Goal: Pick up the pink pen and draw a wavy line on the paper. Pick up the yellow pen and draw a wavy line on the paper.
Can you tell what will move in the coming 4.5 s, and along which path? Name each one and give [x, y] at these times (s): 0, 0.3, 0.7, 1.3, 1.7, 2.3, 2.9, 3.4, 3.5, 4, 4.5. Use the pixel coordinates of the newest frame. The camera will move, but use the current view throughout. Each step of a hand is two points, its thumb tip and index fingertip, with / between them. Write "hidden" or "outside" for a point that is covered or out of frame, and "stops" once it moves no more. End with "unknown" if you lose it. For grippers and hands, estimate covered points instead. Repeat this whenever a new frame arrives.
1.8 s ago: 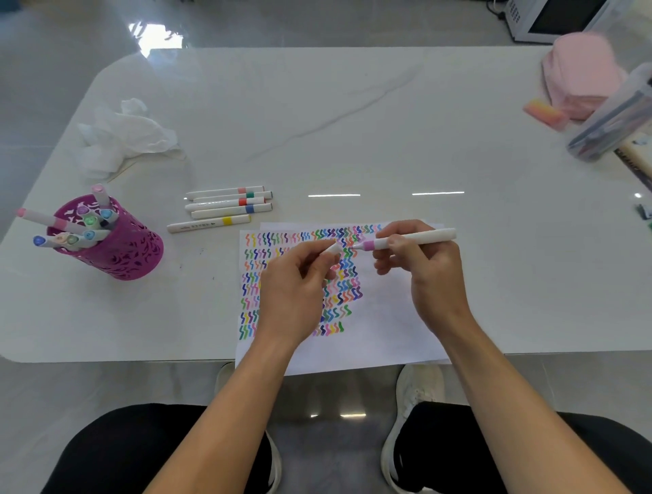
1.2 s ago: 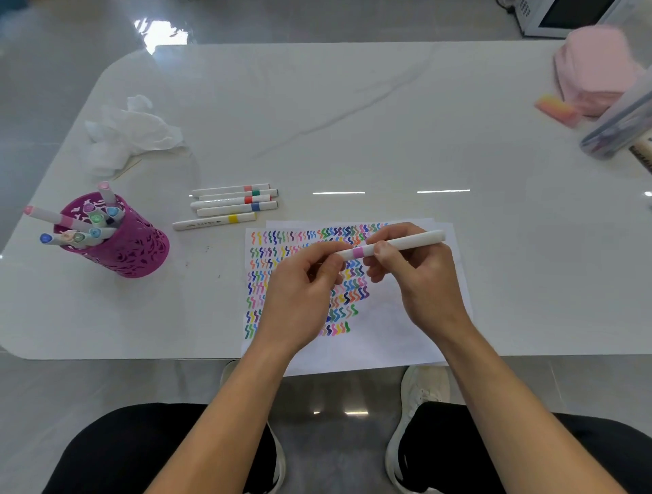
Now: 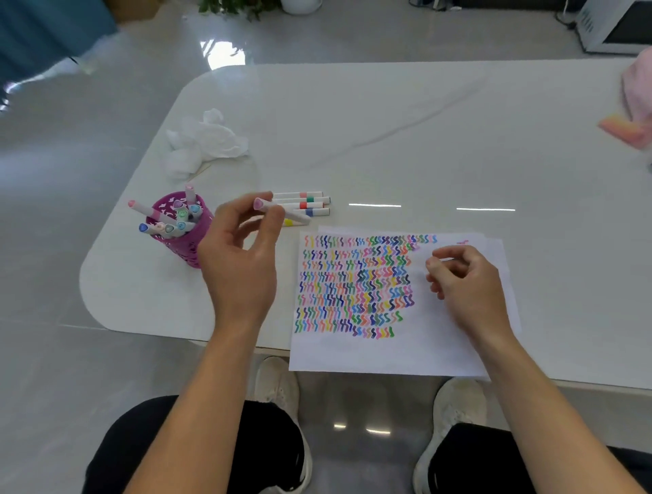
white marker with pink band: [282, 211] [185, 178] [182, 178] hidden hidden [172, 209] stops
white marker with yellow band: [284, 222] [284, 222] [284, 222] [284, 222] [284, 222] [284, 222] [264, 232] [317, 213] [334, 215] [415, 276] [426, 287]
left hand: [275, 205]/[268, 194] [178, 171]/[167, 146] [182, 178]/[172, 154] [198, 200]/[188, 180] [210, 212]/[192, 179] [288, 220]/[294, 204] [285, 233]/[285, 221] [327, 209]/[332, 197] [340, 216]/[348, 195] [398, 259]/[392, 253] [401, 268]/[401, 279]
right hand: [432, 258]/[434, 255] [428, 262]/[431, 257] [429, 262]/[432, 255] [432, 258]/[433, 251] [432, 258]/[433, 251] [441, 255]/[440, 250] [444, 257]/[442, 251] [441, 258]/[438, 253] [438, 259]/[435, 254] [393, 282]/[397, 263] [401, 280]/[404, 280]

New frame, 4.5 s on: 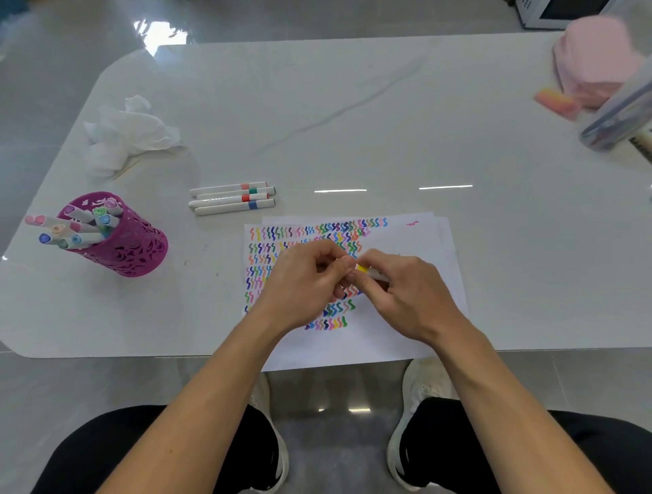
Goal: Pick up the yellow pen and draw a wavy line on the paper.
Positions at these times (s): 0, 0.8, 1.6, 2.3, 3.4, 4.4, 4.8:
white marker with yellow band: [374, 274] [394, 262] [405, 241] [401, 243] [408, 227] [385, 236] [379, 244]
left hand: [348, 257]/[349, 268] [338, 244]/[340, 248] [338, 247]/[340, 231] [337, 244]/[338, 229] [332, 237]/[339, 234] [331, 249]/[345, 242] [327, 254]/[343, 249]
right hand: [349, 269]/[354, 269] [383, 253]/[390, 246] [384, 232]/[390, 228] [381, 237]/[387, 240] [386, 228]/[387, 221] [375, 234]/[366, 236] [369, 241]/[359, 242]

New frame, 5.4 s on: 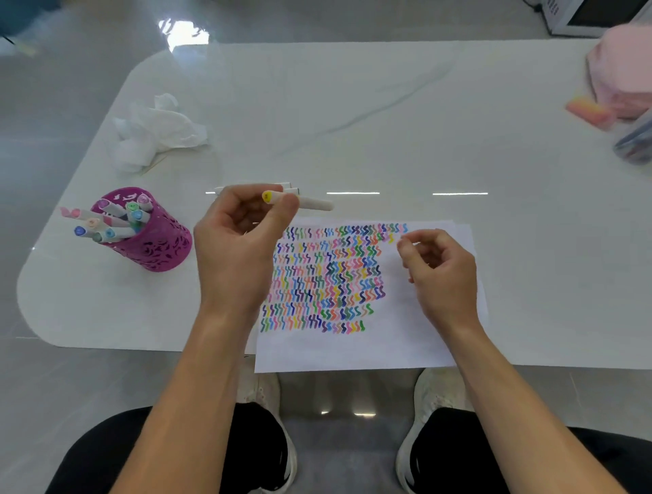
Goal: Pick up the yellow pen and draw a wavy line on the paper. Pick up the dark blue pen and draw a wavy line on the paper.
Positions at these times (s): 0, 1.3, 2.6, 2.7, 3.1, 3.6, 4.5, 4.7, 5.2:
white marker with yellow band: [298, 202] [131, 189] [147, 208] stops
white marker with dark blue band: [262, 206] [262, 206] [262, 206] [262, 206] [249, 211] [257, 223] [281, 203] [300, 198] [375, 256]
left hand: [290, 197]/[280, 190] [135, 187]/[112, 153] [250, 206]/[259, 182] [258, 209]/[265, 182] [266, 214]/[264, 199] [267, 217]/[269, 213] [293, 204]/[294, 194] [312, 200]/[312, 189] [379, 241]/[376, 209]
right hand: [403, 240]/[404, 242] [394, 253]/[394, 253] [399, 253]/[399, 252] [400, 254]/[400, 253] [401, 255]/[401, 254] [400, 255]/[402, 254] [400, 256]/[401, 254] [399, 255]/[400, 253] [369, 268]/[378, 239]

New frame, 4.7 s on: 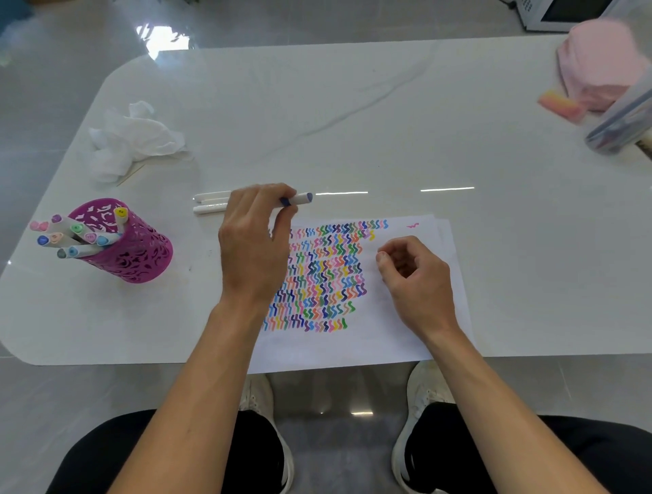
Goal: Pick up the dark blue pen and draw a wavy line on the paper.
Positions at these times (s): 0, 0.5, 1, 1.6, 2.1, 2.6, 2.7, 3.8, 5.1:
white marker with dark blue band: [277, 203] [354, 257] [379, 252] [382, 268] [393, 272] [403, 252] [403, 244] [412, 237] [422, 239]
left hand: [290, 204]/[289, 193] [357, 242]/[353, 211] [348, 248]/[354, 242] [351, 257]/[359, 252] [347, 260]/[354, 254] [335, 246]/[339, 241] [338, 249]/[340, 243] stops
right hand: [381, 254]/[381, 253] [349, 269]/[357, 240] [373, 252]/[369, 245] [361, 264]/[358, 270] [362, 261]/[355, 265] [384, 239]/[392, 234] [390, 236]/[384, 233] [389, 231]/[388, 233] [395, 228]/[396, 224]

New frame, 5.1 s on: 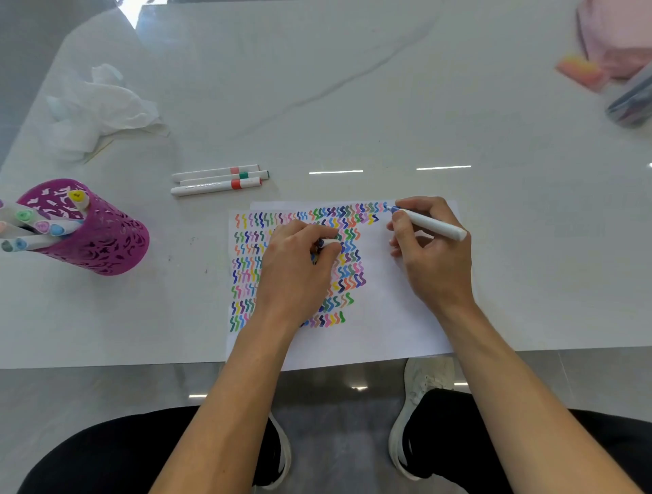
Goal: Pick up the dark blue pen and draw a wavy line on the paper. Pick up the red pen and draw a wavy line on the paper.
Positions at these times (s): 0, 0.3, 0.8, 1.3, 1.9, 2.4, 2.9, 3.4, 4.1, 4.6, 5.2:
white marker with dark blue band: [429, 224] [427, 229] [421, 235] [400, 229] [394, 237] [335, 206] [140, 180] [31, 183] [59, 197] [74, 204] [74, 204]
left hand: [335, 239]/[334, 228] [329, 234]/[330, 221] [339, 234]/[347, 225] [346, 237]/[354, 231] [343, 241]/[352, 234] [311, 210]/[307, 199] [126, 173]/[118, 132] [33, 191]/outside [87, 218]/[49, 168] [193, 204]/[190, 172] [242, 201]/[247, 173]
right hand: [399, 211]/[400, 207] [393, 223]/[400, 214] [387, 229]/[381, 224] [376, 229]/[389, 226] [369, 238]/[373, 240] [381, 219]/[394, 210] [400, 227]/[403, 218] [401, 229]/[403, 221] [399, 228]/[401, 219] [398, 229]/[400, 221] [394, 233]/[398, 223]

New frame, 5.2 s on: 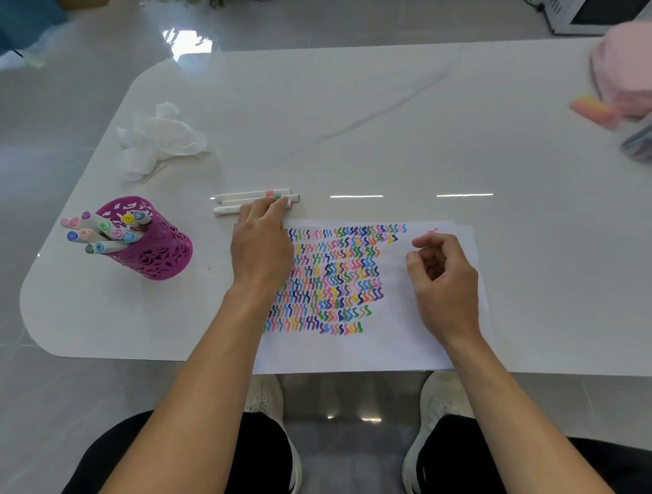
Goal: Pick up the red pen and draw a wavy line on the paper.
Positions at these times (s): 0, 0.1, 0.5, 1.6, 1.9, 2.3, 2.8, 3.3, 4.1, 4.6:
white marker with red band: [253, 208] [251, 213] [243, 230] [385, 263] [398, 257] [404, 264] [422, 257] [441, 247] [434, 244] [436, 246]
left hand: [275, 220]/[281, 196] [271, 221]/[276, 197] [271, 220]/[272, 214] [368, 229]/[355, 226] [376, 240]/[375, 249] [373, 246]/[383, 250] [359, 232]/[365, 232] [354, 259]/[356, 253] [359, 266]/[360, 259] [357, 264]/[358, 259]
right hand: [412, 253]/[416, 244] [412, 254]/[415, 246] [411, 254]/[412, 245] [368, 266]/[375, 244] [382, 263]/[382, 242] [378, 257]/[385, 256] [397, 247]/[407, 243] [411, 234]/[415, 224] [414, 233]/[421, 239] [413, 236]/[418, 242]

